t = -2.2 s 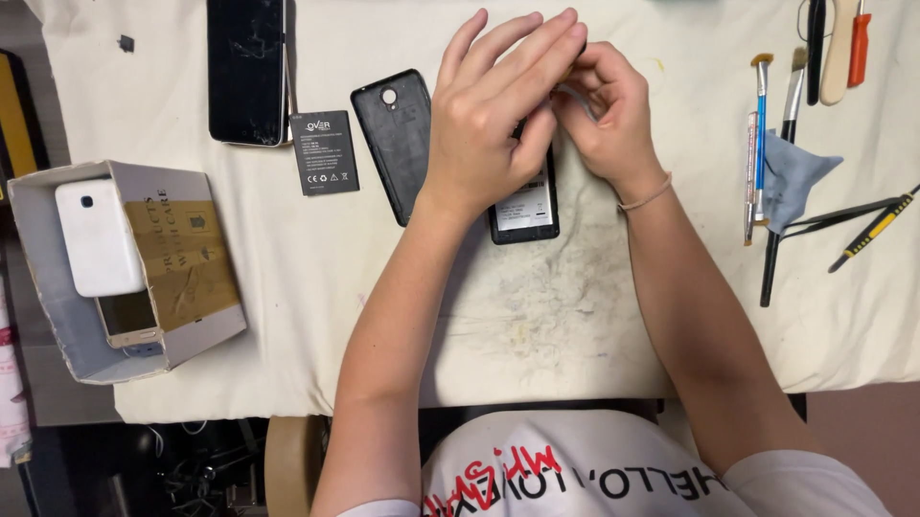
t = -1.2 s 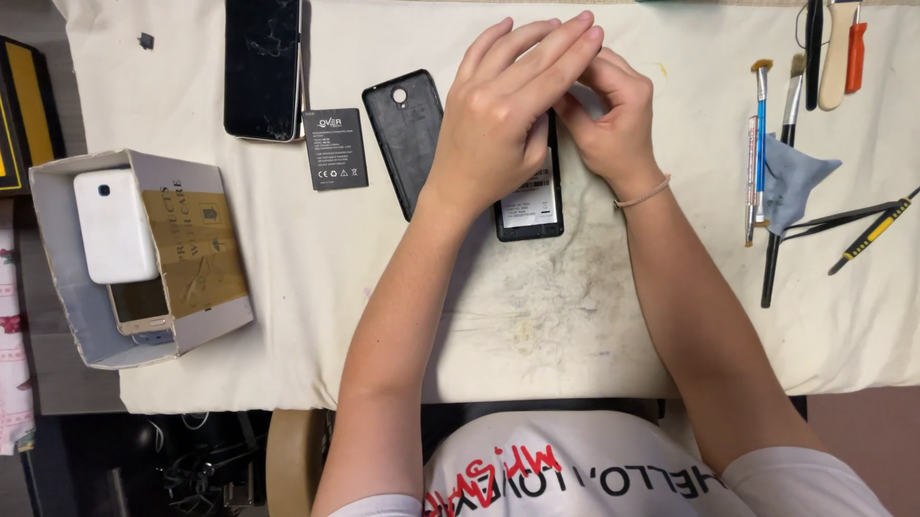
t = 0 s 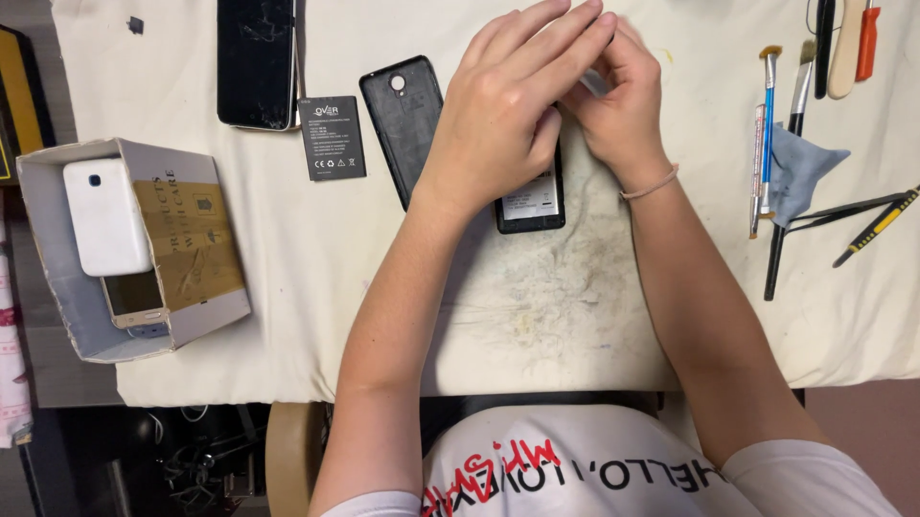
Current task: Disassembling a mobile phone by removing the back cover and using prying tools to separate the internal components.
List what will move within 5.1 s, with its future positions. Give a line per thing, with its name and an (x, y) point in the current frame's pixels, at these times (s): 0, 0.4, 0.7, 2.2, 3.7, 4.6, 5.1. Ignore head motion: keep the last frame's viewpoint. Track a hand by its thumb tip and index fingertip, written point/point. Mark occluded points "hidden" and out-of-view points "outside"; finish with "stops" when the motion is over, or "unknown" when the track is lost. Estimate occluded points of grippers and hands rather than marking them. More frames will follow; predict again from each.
black phone with open back: (530, 175) (530, 175) (530, 175) (534, 156) (532, 157) (531, 156) (548, 144)
black and yellow screwdriver: (590, 29) (592, 27) (593, 29) (603, 32) (606, 37) (618, 54) (622, 32)
left hand: (544, 100)/(608, 23) (528, 99)/(610, 19) (502, 90)/(511, 66) (524, 121)/(529, 104) (526, 119)/(531, 101) (524, 116)/(529, 107) (582, 174)/(551, 96)
right hand: (550, 67)/(566, 37) (576, 52)/(583, 33) (561, 56)/outside (578, 45)/outside (566, 48)/(644, 6) (585, 49)/(653, 0) (587, 44)/(627, 25)

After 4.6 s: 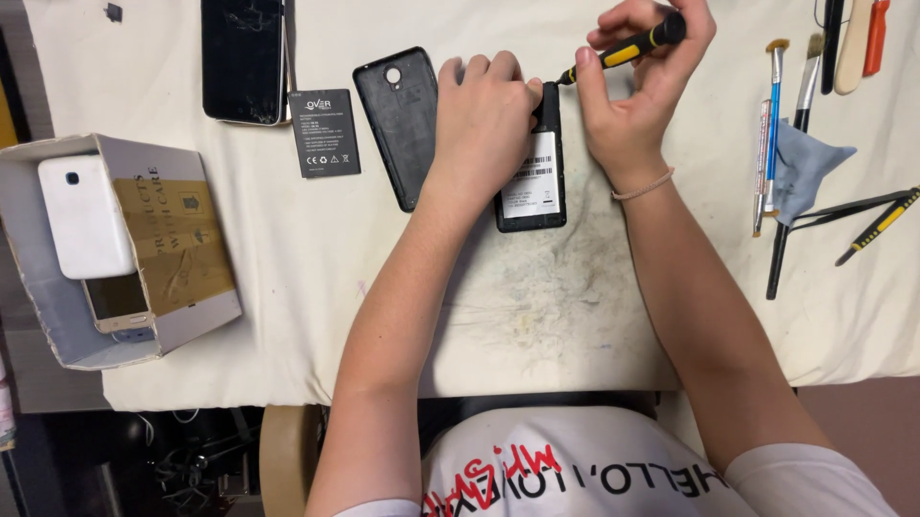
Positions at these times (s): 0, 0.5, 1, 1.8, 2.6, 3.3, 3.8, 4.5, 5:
black phone with open back: (532, 158) (543, 151) (545, 155) (516, 150) (513, 191) (533, 184) (538, 177) (539, 176) (540, 201)
black and yellow screwdriver: (622, 52) (626, 28) (614, 38) (697, 89) (586, 152) (634, 102) (632, 72) (633, 73) (591, 66)
left hand: (523, 114)/(528, 105) (583, 175)/(552, 94) (588, 181)/(554, 93) (505, 121)/(429, 62) (447, 111)/(580, 156) (593, 213)/(573, 170) (612, 212)/(580, 146) (611, 215)/(580, 145) (528, 136)/(538, 83)
right hand: (588, 46)/outside (589, 40)/(632, 20) (579, 54)/(597, 44) (659, 73)/(676, 64) (554, 173)/(568, 141) (615, 82)/(623, 58) (596, 79)/(620, 70) (596, 77)/(620, 70) (557, 90)/(569, 80)

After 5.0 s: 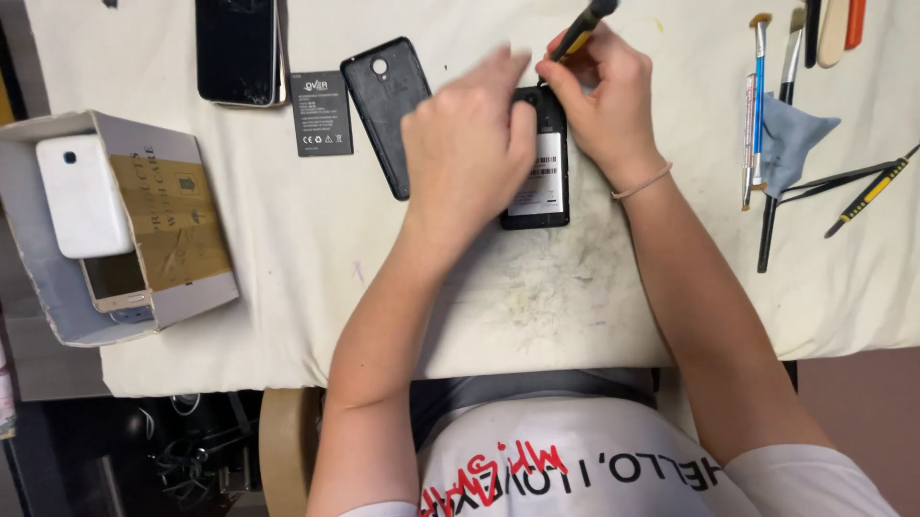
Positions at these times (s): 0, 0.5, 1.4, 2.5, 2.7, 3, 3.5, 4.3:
black and yellow screwdriver: (575, 36) hidden hidden hidden hidden (571, 34) (597, 21) (602, 22)
left hand: (515, 104)/(523, 53) (532, 90)/(595, 12) (516, 101)/(571, 7) (520, 112)/(572, 6) (519, 111)/(569, 13) (534, 111)/(590, 18) (504, 133)/(486, 51) (505, 145)/(477, 54)
right hand: (543, 62)/(554, 51) (551, 77)/(549, 73) (532, 75)/(547, 63) (542, 72)/(545, 53) (532, 66)/(547, 42) (544, 64)/(588, 15) (587, 29)/outside (601, 19)/outside

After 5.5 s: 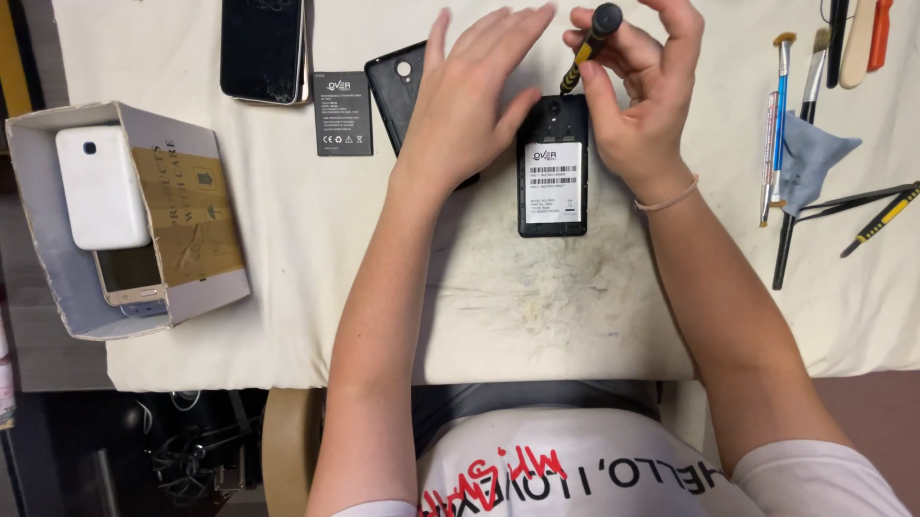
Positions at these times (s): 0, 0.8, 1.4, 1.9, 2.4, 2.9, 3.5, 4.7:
black and yellow screwdriver: (586, 50) (598, 46) hidden hidden hidden (596, 51) (606, 52) (608, 52)
left hand: (533, 97)/(553, 10) (546, 110)/(614, 31) (546, 128)/(613, 37) (531, 123)/(620, 26) (527, 126)/(617, 21) (536, 127)/(619, 26) (543, 164)/(553, 128) (587, 230)/(567, 112)
right hand: (586, 61)/(635, 6) (578, 81)/(571, 60) (568, 84)/(580, 74) (575, 82)/(562, 58) (556, 79)/(579, 78) (580, 81)/(601, 50) (587, 64)/(651, 21) (605, 48)/(668, 12)

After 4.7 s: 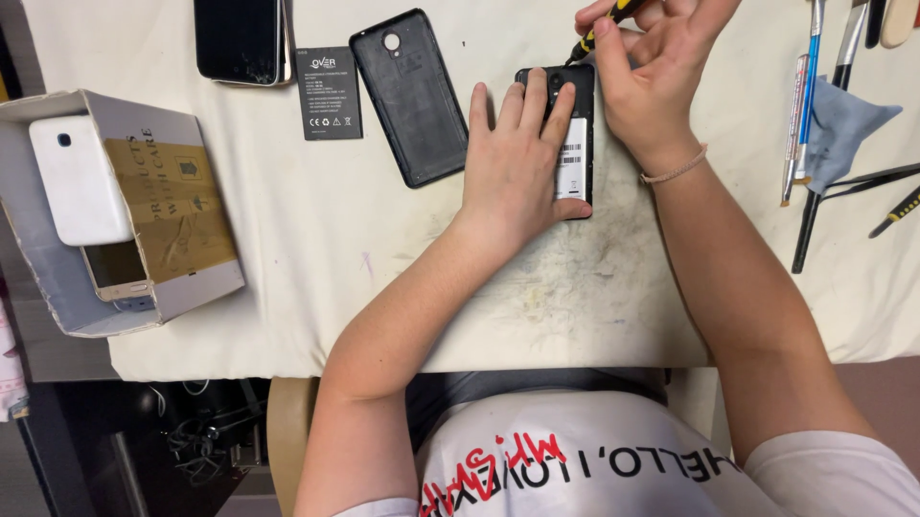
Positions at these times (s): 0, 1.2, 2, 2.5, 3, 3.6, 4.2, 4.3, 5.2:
black phone with open back: (561, 142) (559, 143) (560, 147) (571, 169) (542, 199) (539, 199) (536, 164) (537, 157) (542, 117)
black and yellow screwdriver: (611, 17) (623, 19) (718, 53) (698, 163) (698, 163) (698, 163) (724, 107) (730, 93) (728, 85)
left hand: (590, 214)/(568, 85) (590, 214)/(568, 86) (593, 144)/(520, 66) (584, 151)/(529, 48) (544, 137)/(548, 148) (551, 133)/(539, 156) (582, 177)/(575, 78) (579, 182)/(609, 97) (581, 145)/(597, 122)
right hand: (607, 13)/outside outside (713, 94)/(728, 14) (724, 190)/(756, 152) (580, 134)/(577, 133) (578, 128)/(586, 143) (724, 97)/(734, 90) (779, 54)/(735, 85) (686, 83)/(724, 71)

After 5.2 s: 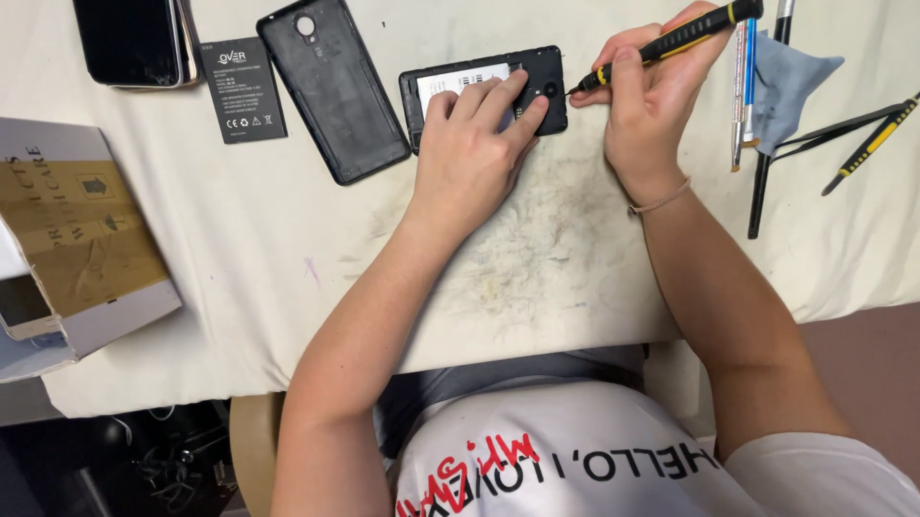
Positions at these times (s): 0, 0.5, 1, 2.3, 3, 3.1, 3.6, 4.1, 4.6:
black phone with open back: (483, 98) (482, 99) (444, 127) (444, 127) (492, 86) stops
black and yellow screwdriver: (666, 46) (672, 42) (635, 66) (659, 90) (724, 216) stops
black curved tweezers: (838, 131) (838, 131) (838, 131) (838, 131) (825, 128) (828, 125) (648, 186) (660, 59) (674, 86)
left hand: (528, 125)/(541, 99) (528, 132)/(540, 101) (562, 112)/(633, 57) (518, 135)/(643, 52) (536, 121)/(565, 109) (538, 123)/(562, 111) (524, 158)/(556, 119) stops
right hand: (627, 48)/(664, 31) (627, 47)/(665, 33) (585, 75)/(592, 58) (588, 93)/(608, 42) (818, 130)/(827, 114) (834, 116)/(837, 113) (647, 174)/(704, 107) (592, 123)/(659, 47) (610, 65)/(631, 79)

